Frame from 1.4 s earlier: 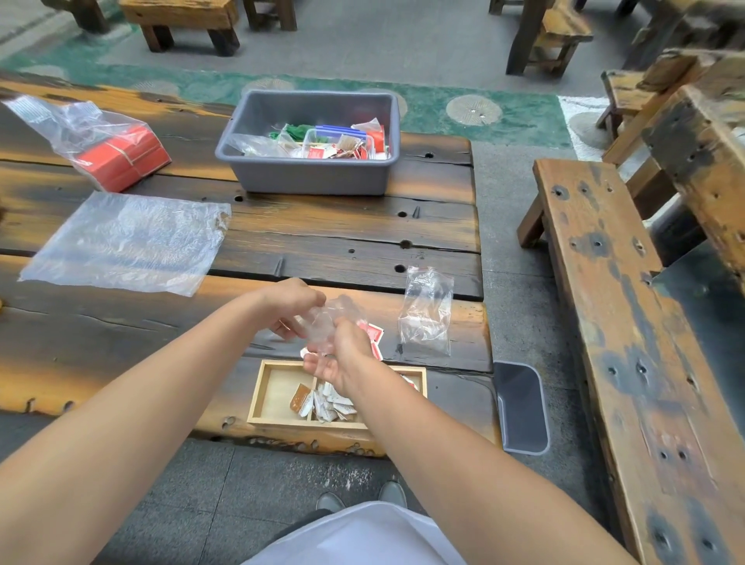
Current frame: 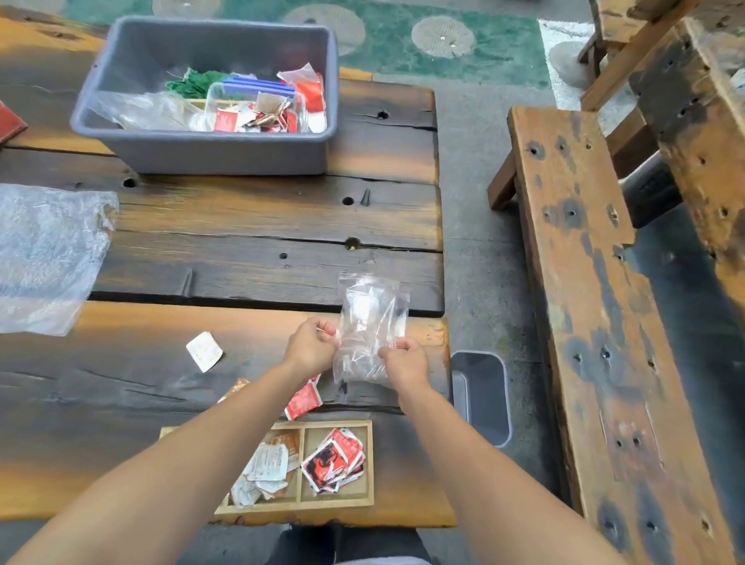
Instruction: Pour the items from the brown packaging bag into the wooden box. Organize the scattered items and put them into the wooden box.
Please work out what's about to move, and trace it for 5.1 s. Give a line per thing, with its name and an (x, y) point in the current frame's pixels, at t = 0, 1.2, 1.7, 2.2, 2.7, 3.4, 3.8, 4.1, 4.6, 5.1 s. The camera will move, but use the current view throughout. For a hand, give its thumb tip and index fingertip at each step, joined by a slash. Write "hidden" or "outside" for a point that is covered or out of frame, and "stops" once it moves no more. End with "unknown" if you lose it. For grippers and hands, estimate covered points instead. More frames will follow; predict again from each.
brown and white sachet: (236, 389) (230, 400) (235, 425) (241, 449) hidden hidden hidden hidden hidden hidden
white-backed brown sachet: (205, 351) (205, 351) (205, 351) (205, 351) (205, 351) (196, 352) (200, 396) (230, 452) (219, 451) (219, 451)
left hand: (326, 343)/(332, 336) (166, 388)/(147, 364) stops
right hand: (382, 351)/(389, 347) (245, 397)/(236, 377) (249, 419)/(254, 412) (250, 443)/(263, 428) (209, 380)/(225, 360) (206, 358)/(208, 359) (225, 400)/(216, 392) (252, 465)/(247, 448) (208, 470)/(220, 451) (220, 484)/(226, 461)

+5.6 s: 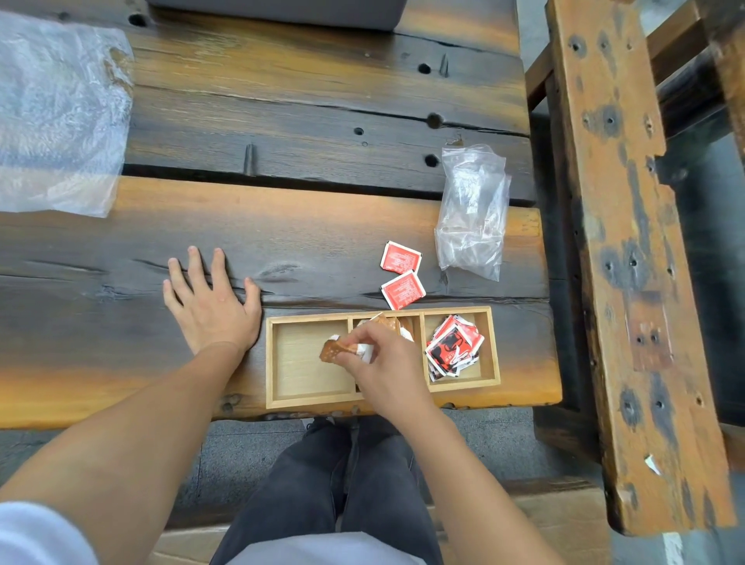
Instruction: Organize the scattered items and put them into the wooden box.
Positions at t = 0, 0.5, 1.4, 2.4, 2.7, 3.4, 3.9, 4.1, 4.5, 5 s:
brown and white sachet: (336, 350) (380, 336) (382, 343) stops
red sachet with white border: (403, 290) (403, 290) (396, 294) (460, 340) (445, 338) (441, 340) stops
red sachet with white border: (400, 259) (400, 259) (400, 259) (400, 259) (400, 259) (400, 243) (407, 263) (448, 297) (459, 340) (459, 338)
right hand: (337, 353)/(341, 347) (382, 353)/(389, 320) (404, 288)/(403, 276) (468, 344)/(479, 342) (453, 341)/(462, 343) (406, 262)/(410, 247) (417, 265)/(407, 271) (457, 305)/(452, 296) (459, 357)/(452, 350) (462, 358)/(451, 350)

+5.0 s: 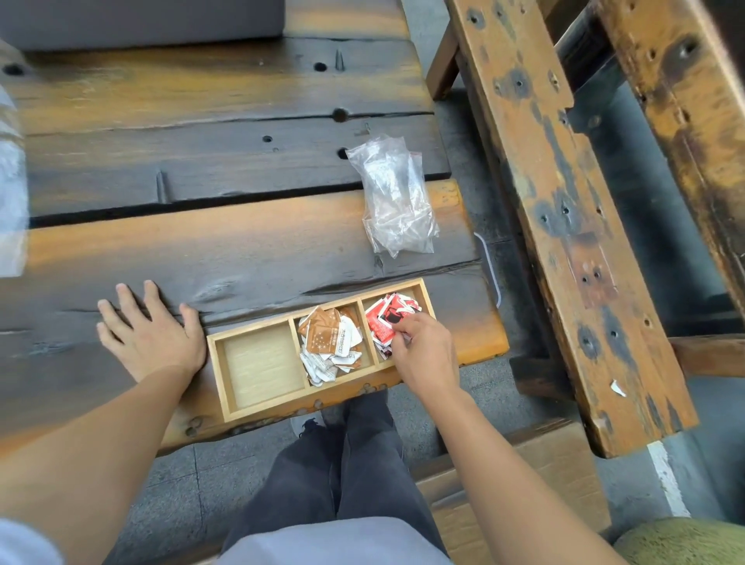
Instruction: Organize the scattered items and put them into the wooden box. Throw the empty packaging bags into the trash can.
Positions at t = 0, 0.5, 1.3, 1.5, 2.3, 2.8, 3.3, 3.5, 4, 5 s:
crumpled clear plastic bag: (395, 199) (395, 199) (393, 210) (410, 206) (481, 291) (452, 304) (455, 278) stops
clear zip plastic bag: hidden hidden hidden hidden hidden hidden (392, 205) (392, 205) (401, 203) (507, 173)
left hand: (182, 312)/(148, 294) (280, 262)/(275, 272) (408, 234)/(388, 233) (442, 220)/(432, 202) (493, 270)/(488, 273) (469, 279)/(459, 280) (486, 266)/(474, 269) (495, 241)/(486, 248) (395, 196)/(383, 198) (511, 165)/(505, 185)
right hand: (402, 332)/(393, 328) (391, 279)/(402, 302) (426, 209)/(422, 210) (449, 210)/(439, 204) (507, 287)/(504, 289) (483, 297)/(478, 301) (488, 269)/(488, 268) (486, 245)/(489, 246) (437, 189)/(426, 195) (524, 194)/(516, 196)

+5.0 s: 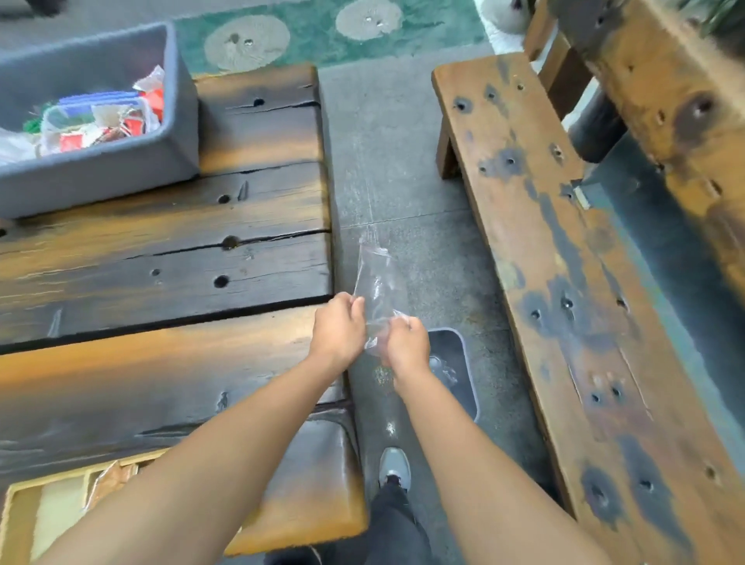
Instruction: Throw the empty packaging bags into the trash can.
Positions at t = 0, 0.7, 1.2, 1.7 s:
clear zip plastic bag: (377, 297) (442, 383) (427, 393) (440, 380)
left hand: (357, 296)/(357, 317) (426, 367)/(417, 375) (414, 379)/(406, 385) (420, 373)/(407, 375)
right hand: (398, 322)/(389, 323) (444, 407)/(439, 405) (423, 416)/(415, 416) (434, 404)/(422, 411)

